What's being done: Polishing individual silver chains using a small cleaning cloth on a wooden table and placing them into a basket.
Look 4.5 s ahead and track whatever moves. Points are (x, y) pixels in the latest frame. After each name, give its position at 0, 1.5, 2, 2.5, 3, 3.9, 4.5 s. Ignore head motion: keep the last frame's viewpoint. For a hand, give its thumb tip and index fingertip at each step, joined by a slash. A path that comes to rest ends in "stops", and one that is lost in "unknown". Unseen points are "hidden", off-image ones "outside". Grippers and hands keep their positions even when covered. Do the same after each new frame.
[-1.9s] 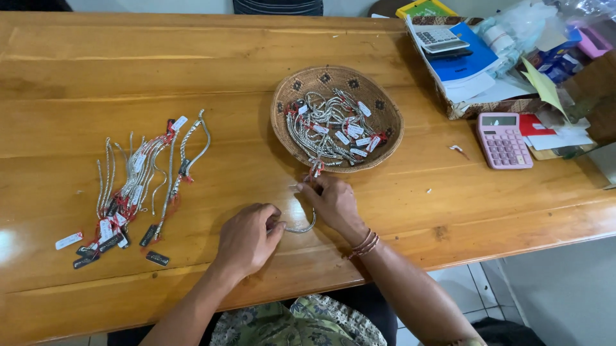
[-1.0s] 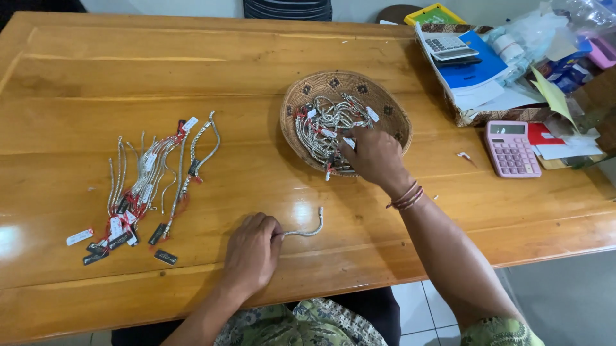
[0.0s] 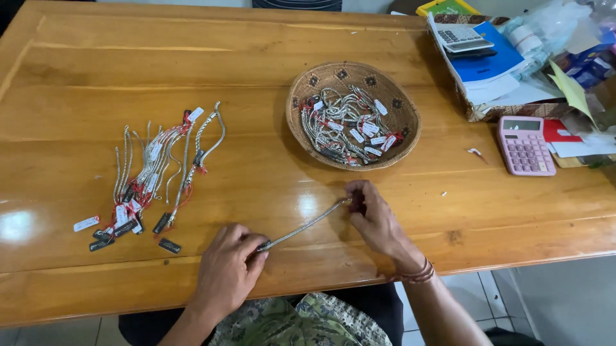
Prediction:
small maroon polishing cloth: (357, 201) (270, 234) (265, 234) (271, 226) (282, 225) (279, 222) (268, 228)
left hand: (264, 252)/(265, 243) (257, 254)/(254, 256) (257, 254)/(253, 257) (255, 253)/(252, 257) (256, 254)/(253, 259) (259, 251)/(257, 251) (256, 256)/(257, 254)
right hand: (357, 217)/(348, 191) (264, 251)/(256, 246) (264, 243)/(259, 243) (271, 227)/(270, 240) (279, 227)/(287, 245) (281, 242)/(278, 242) (272, 245)/(273, 252)

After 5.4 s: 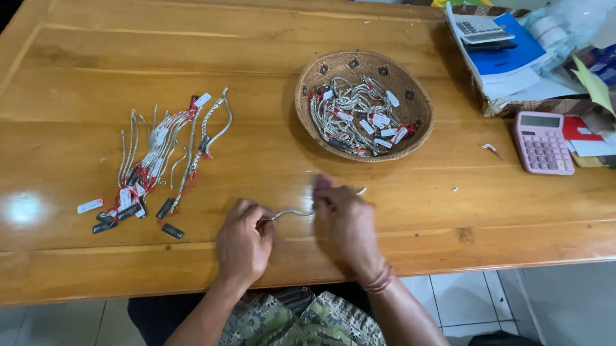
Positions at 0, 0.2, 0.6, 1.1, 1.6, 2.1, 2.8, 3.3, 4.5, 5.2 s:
silver chain with black tag: (303, 213) (299, 211) (324, 202) (337, 196) (302, 193) (291, 192) (301, 189) hidden (301, 195) (299, 194)
small maroon polishing cloth: (321, 185) (308, 196) (280, 204) (385, 185) (338, 187) (310, 166) stops
left hand: (267, 223)/(271, 220) (269, 222)/(271, 224) (267, 226)/(270, 230) (337, 208)/(338, 187) (318, 159)/(319, 158) (304, 162)/(304, 162) (311, 168)/(312, 170) (304, 167)/(302, 167) (312, 171)/(314, 173) (309, 168)/(312, 174)
right hand: (323, 203)/(317, 204) (305, 198)/(310, 217) (284, 214)/(288, 227) (396, 199)/(390, 195) (354, 173)/(348, 175) (301, 150)/(300, 157) (311, 149)/(307, 159) (307, 151)/(307, 163) (316, 148)/(311, 162) (312, 148)/(311, 166)

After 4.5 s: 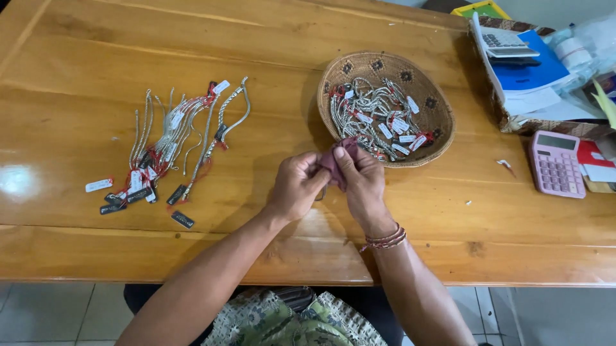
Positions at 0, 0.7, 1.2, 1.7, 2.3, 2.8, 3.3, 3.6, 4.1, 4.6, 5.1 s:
silver chain with black tag: (320, 195) (319, 194) (315, 196) (327, 162) (332, 165) (316, 195) (312, 197) (326, 186) (332, 174) (317, 193) (325, 171)
small maroon polishing cloth: (334, 162) (334, 163) (332, 151) (344, 150) (344, 148) (337, 156) (338, 159) (344, 155) (340, 151) (346, 168) (332, 169)
left hand: (333, 171)/(335, 174) (330, 168)/(333, 175) (328, 167)/(329, 173) (330, 168)/(327, 172) (334, 170)/(334, 169) (328, 163)/(334, 167) (327, 160)/(332, 170) (334, 167)/(341, 172) (337, 171)/(341, 174) (323, 163)/(331, 170) (335, 164)/(344, 166)
right hand: (339, 149)/(332, 163) (337, 148)/(333, 167) (334, 156)/(331, 161) (343, 148)/(344, 163) (345, 146)/(339, 166) (344, 146)/(338, 152) (345, 151)/(339, 150) (343, 146)/(337, 166) (340, 148)/(339, 164) (350, 151)/(342, 171) (336, 156)/(331, 158)

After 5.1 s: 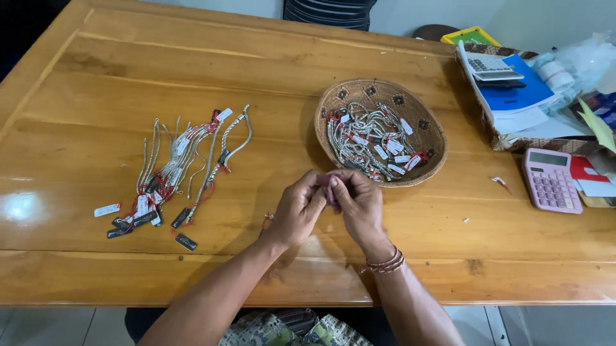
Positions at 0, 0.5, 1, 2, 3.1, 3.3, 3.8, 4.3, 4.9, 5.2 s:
silver chain with black tag: (322, 192) (324, 192) (326, 190) (325, 193) (325, 192) (325, 197) (331, 195) (315, 222) (324, 200) (309, 225)
small maroon polishing cloth: (330, 190) (333, 187) (333, 180) (332, 176) (334, 173) (333, 176) (344, 174) (341, 185) (359, 173) (335, 191)
left hand: (332, 185)/(341, 188) (335, 187)/(340, 194) (335, 186)/(341, 191) (334, 187)/(341, 194) (330, 190)/(336, 196) (323, 184)/(332, 195) (334, 184)/(341, 205) (332, 185)/(338, 201) (320, 179)/(328, 200) (323, 183)/(329, 203)
right hand: (333, 178)/(329, 180) (339, 173)/(328, 172) (336, 172)/(331, 176) (334, 178)/(330, 183) (338, 178)/(333, 181) (328, 181)/(328, 183) (336, 178)/(333, 181) (335, 181)/(338, 185) (356, 174)/(352, 189) (323, 188)/(330, 183)

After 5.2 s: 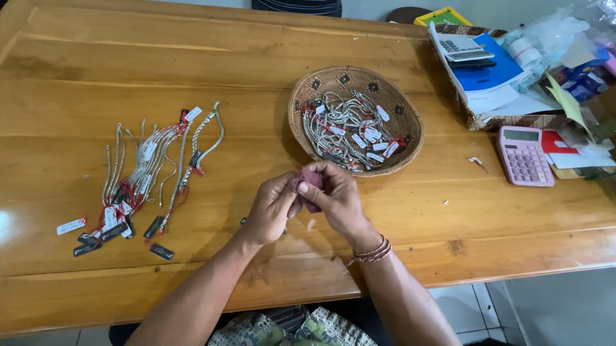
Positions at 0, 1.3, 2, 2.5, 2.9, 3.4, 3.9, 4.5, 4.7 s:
silver chain with black tag: (287, 223) (300, 193) (301, 194) (306, 192) (306, 193) (309, 192) (301, 204) stops
small maroon polishing cloth: (311, 186) (314, 178) (314, 170) (319, 171) (315, 170) (328, 159) (307, 176) (314, 169) (313, 172)
left hand: (298, 179)/(305, 199) (303, 182)/(307, 201) (301, 179)/(308, 204) (302, 184)/(312, 202) (309, 186)/(313, 199) (307, 193)/(320, 197) (305, 187)/(309, 204) (303, 184)/(316, 194) (303, 185)/(313, 201)
right hand: (298, 184)/(305, 178) (307, 175)/(306, 176) (311, 172)/(304, 178) (312, 169)/(307, 176) (315, 165)/(311, 178) (333, 152)/(319, 167) (306, 176)/(307, 172) (310, 168)/(305, 175) (310, 169)/(303, 175)

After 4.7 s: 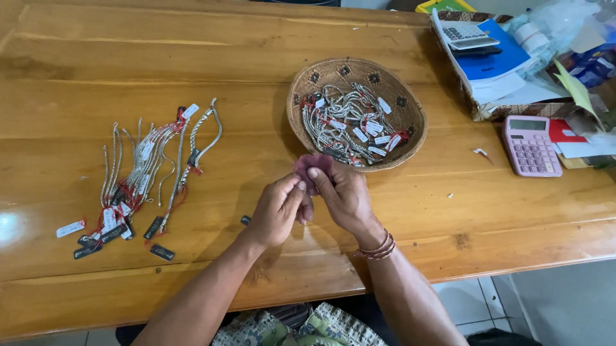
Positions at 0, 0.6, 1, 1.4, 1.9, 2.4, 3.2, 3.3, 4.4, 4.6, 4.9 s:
silver chain with black tag: (303, 200) (305, 204) (292, 195) (296, 182) (295, 201) (294, 213) (294, 218) (292, 218) (294, 214) (295, 200) (286, 186)
small maroon polishing cloth: (313, 169) (320, 166) (330, 159) (309, 175) (306, 181) (298, 185) (305, 189) (308, 207) (299, 192) (291, 199) (291, 204)
left hand: (304, 182)/(314, 198) (309, 186)/(320, 208) (290, 169)/(307, 179) (293, 170)/(311, 178) (298, 170)/(305, 161) (288, 166)/(306, 164) (297, 174)/(316, 167) (296, 174)/(310, 163) (289, 171)/(289, 151) (291, 173)/(291, 153) (281, 166)/(276, 146)
right hand: (310, 166)/(303, 173) (307, 169)/(298, 174) (328, 159)/(316, 175) (300, 177)/(307, 171) (296, 187)/(296, 193) (289, 180)/(291, 197) (302, 180)/(301, 194) (292, 181)/(292, 195) (300, 179)/(297, 192) (298, 188)/(299, 203) (287, 194)/(292, 210)

